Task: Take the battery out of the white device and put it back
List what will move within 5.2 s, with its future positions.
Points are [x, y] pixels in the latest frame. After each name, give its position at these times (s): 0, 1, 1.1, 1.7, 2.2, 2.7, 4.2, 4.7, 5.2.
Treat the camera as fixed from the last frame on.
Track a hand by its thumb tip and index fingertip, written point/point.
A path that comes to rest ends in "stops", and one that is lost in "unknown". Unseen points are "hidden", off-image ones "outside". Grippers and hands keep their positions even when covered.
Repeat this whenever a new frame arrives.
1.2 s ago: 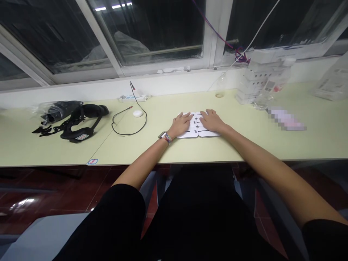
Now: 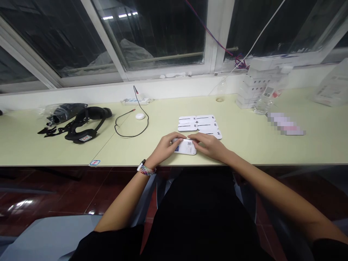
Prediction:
white back cover: [186, 146] [183, 148] [183, 148] [183, 147] [185, 145] [207, 121] [206, 128] stops
left hand: [183, 139]/[186, 140] [183, 156]/[189, 138] [184, 156]/[189, 137] [185, 155]/[189, 136] [185, 154]/[189, 132] [185, 154]/[184, 129] [178, 155]/[174, 130] stops
right hand: [194, 143]/[187, 139] [195, 150]/[193, 154] [194, 150]/[193, 154] [196, 149]/[192, 154] [191, 150]/[186, 141] [215, 121]/[211, 117] [179, 148]/[179, 148] [179, 149]/[180, 147] [178, 144]/[176, 145]

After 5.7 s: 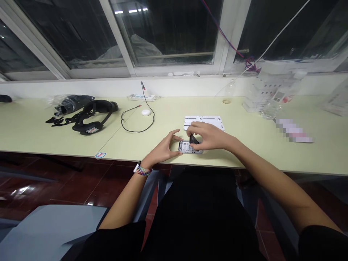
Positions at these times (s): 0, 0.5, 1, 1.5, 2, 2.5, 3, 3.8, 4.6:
black battery: [194, 141] [210, 145] [209, 145] [209, 145] [209, 145] [209, 145] [209, 145] [208, 143] [194, 141]
left hand: [182, 153]/[182, 130] [182, 153]/[183, 133] [182, 153]/[184, 134] stops
right hand: [193, 144]/[192, 139] [217, 150]/[216, 144] [217, 150]/[214, 142] [217, 150]/[213, 142] [217, 150]/[213, 142] [217, 150]/[213, 141] [217, 150]/[212, 140] [214, 146]/[211, 135] [191, 144]/[189, 138]

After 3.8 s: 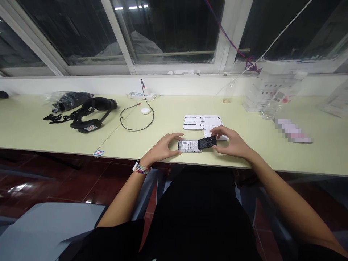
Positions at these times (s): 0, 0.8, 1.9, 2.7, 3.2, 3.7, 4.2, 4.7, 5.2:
white back cover: [214, 125] [214, 125] [213, 124] [190, 145] [190, 146] [190, 145] [190, 146] [191, 141] hidden
black battery: [207, 142] [193, 141] [190, 145] hidden hidden hidden hidden hidden hidden
left hand: [181, 152]/[184, 136] [182, 152]/[184, 136] [182, 152]/[184, 136] [182, 153]/[184, 134] [183, 152]/[185, 138] [182, 152]/[186, 139] [182, 152]/[186, 143] [180, 146]/[188, 141] [183, 145]/[192, 138]
right hand: [213, 146]/[211, 134] [190, 144]/[188, 138] [210, 121]/[215, 118] [197, 143]/[190, 145] [197, 152]/[186, 145] [196, 151]/[184, 144] [196, 152]/[184, 145] [198, 149]/[194, 123] [200, 145]/[189, 141]

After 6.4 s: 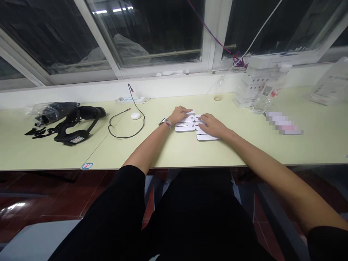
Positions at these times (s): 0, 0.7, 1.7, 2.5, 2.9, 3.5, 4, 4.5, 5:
white pocket device: [185, 128] [186, 128] [186, 136] stops
left hand: [189, 115]/[192, 111] [192, 119]/[193, 113] [191, 127]/[194, 121] [191, 127]/[193, 121] [191, 128]/[193, 122] [191, 128]/[193, 122] [167, 120]/[170, 116] [169, 118]/[169, 114] [169, 118]/[170, 114]
right hand: [199, 124]/[197, 121] [199, 124]/[197, 119] [199, 124]/[197, 119] [198, 124]/[198, 120] [198, 125]/[197, 120] [198, 124]/[197, 120] [219, 115]/[216, 113] stops

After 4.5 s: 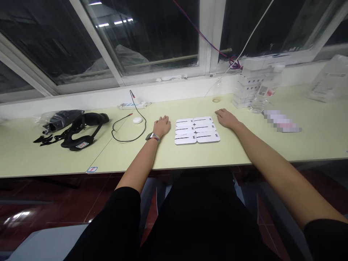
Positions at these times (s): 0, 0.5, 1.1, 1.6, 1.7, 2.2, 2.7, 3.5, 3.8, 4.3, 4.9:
white pocket device: [208, 137] [208, 137] [208, 137] [208, 137] [208, 137] [208, 137] [208, 137] [210, 141] [210, 153] [198, 152] [197, 155]
left hand: [170, 121]/[170, 117] [170, 121]/[171, 117] [169, 120]/[171, 118] [170, 120]/[171, 118] [170, 120]/[171, 119] [169, 120]/[171, 120] [170, 120]/[171, 118] [167, 137]/[166, 139] [195, 159]/[201, 149] [193, 152]/[194, 146] [198, 162]/[196, 141]
right hand: [218, 115]/[215, 113] [218, 115]/[214, 112] [218, 115]/[215, 112] [218, 115]/[215, 112] [218, 115]/[215, 112] [218, 115]/[215, 112] [218, 116]/[215, 113] [215, 151]/[207, 145] [214, 159]/[208, 149] [212, 156]/[205, 144] [212, 159]/[202, 155]

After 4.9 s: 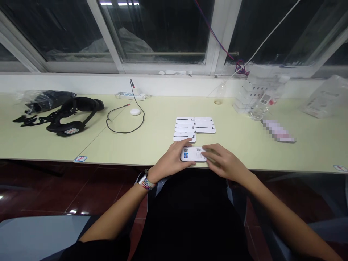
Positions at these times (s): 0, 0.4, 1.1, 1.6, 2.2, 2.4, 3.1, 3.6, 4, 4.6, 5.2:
white back cover: [194, 154] [193, 154] [193, 154] [195, 153] [210, 118] [204, 124] stops
black battery: hidden hidden hidden hidden [192, 154] [192, 154] [190, 154] [188, 154] [192, 155] [191, 152] [210, 150]
left hand: [195, 161]/[195, 140] [193, 162]/[193, 134] [192, 164]/[194, 147] [194, 163]/[195, 138] [192, 163]/[191, 134] [193, 162]/[193, 136] [186, 163]/[185, 133] stops
right hand: [209, 160]/[200, 155] [205, 160]/[199, 162] [203, 158]/[201, 160] [200, 159]/[194, 150] [215, 119]/[212, 110] [209, 125]/[207, 123] [189, 158]/[189, 159] [187, 156]/[189, 155] [188, 152]/[189, 151] [186, 159]/[180, 149] [217, 154]/[214, 144]

